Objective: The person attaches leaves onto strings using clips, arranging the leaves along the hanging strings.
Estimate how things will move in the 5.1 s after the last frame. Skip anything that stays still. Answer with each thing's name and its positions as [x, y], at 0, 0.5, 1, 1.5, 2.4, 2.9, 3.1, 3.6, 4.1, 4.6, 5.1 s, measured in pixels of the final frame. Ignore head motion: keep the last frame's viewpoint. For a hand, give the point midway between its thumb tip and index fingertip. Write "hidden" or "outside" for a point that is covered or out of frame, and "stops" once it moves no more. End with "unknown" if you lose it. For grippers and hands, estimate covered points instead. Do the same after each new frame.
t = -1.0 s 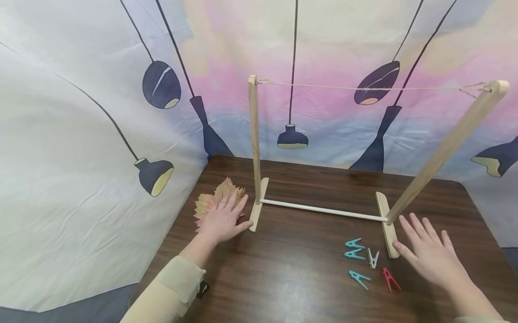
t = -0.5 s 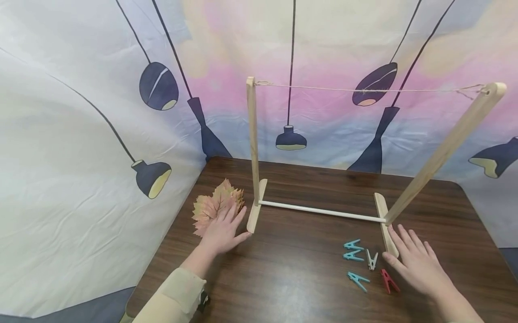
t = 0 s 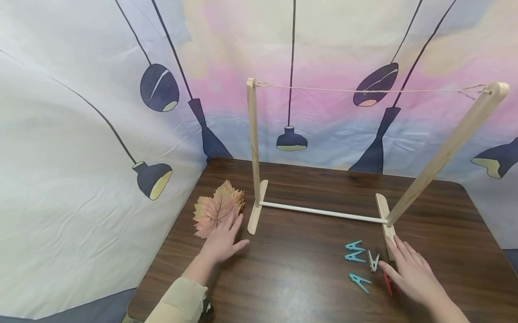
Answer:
left hand: [238, 228] [232, 234] [220, 236] [212, 242] [207, 248] [204, 244] [201, 243] [194, 243] [190, 237] [190, 228] [191, 217]
right hand: [378, 249] [373, 255] [370, 259] [370, 261] [370, 263] [369, 265] [369, 265] [368, 267] [371, 262] stops

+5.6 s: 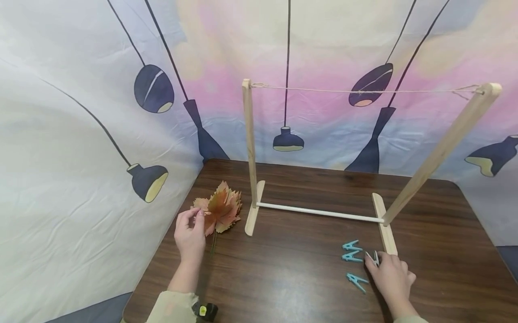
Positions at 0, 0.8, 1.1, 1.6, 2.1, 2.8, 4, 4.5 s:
orange maple leaf: [216, 214] [222, 219] [225, 220] [238, 226] [257, 223] [266, 210] [283, 188] [285, 175]
grey clothespin: [374, 258] [380, 255] [382, 250] [379, 239] [372, 221] [360, 190] [337, 144] [328, 124]
left hand: [194, 211] [205, 208] [207, 205] [217, 203] [241, 193] [258, 180] [280, 153] [283, 137]
right hand: [368, 259] [373, 254] [377, 250] [374, 239] [367, 222] [356, 190] [333, 137] [324, 117]

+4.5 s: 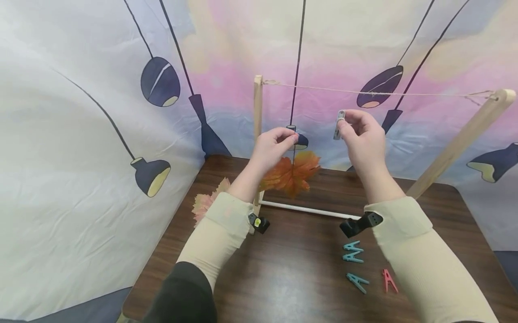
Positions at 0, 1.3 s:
orange maple leaf: [292, 174] [300, 156]
grey clothespin: [339, 125] [333, 92]
left hand: [291, 136] [300, 105]
right hand: [335, 117] [331, 82]

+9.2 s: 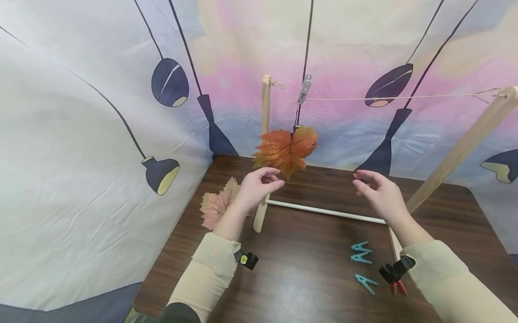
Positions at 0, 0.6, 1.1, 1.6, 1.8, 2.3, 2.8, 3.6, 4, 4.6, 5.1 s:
orange maple leaf: [218, 205] [218, 205] [218, 205] [218, 205] [218, 205] [218, 205] [218, 205] [218, 205] [218, 205] [229, 205] [228, 206]
left hand: [275, 177] [264, 195] [246, 207] [232, 213] [228, 216] [222, 223] [218, 231] [217, 239] [215, 239] [205, 237] [202, 239]
right hand: [349, 177] [355, 192] [360, 205] [357, 213] [357, 217] [358, 223] [360, 225] [360, 236] [360, 240] [361, 242] [362, 244]

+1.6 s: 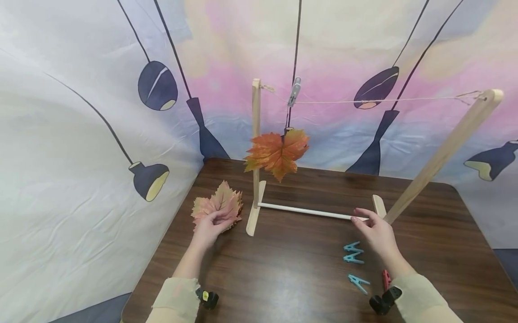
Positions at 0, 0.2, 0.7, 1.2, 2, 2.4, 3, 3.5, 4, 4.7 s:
left hand: [224, 217] [220, 221] [214, 228] [210, 236] [209, 244] [207, 244] [196, 243] [194, 245] [190, 241] [185, 219]
right hand: [349, 214] [349, 218] [350, 224] [351, 226] [352, 236] [352, 240] [353, 242] stops

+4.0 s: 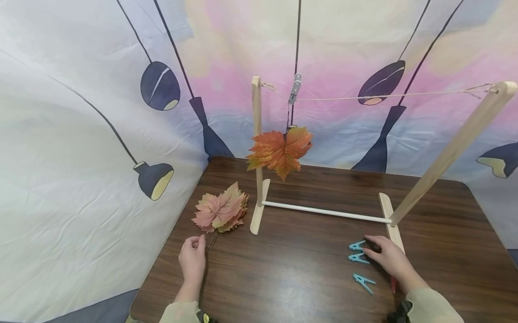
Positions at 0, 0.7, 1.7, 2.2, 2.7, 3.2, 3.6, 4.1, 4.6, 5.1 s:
orange maple leaf: [218, 210] [217, 205] [221, 206] [223, 209] [225, 210] [228, 213] [230, 214] [233, 213] stops
left hand: [194, 240] [189, 218] [193, 204] [197, 202] [201, 203] [206, 202] [207, 202] [210, 201] [211, 201] [215, 203]

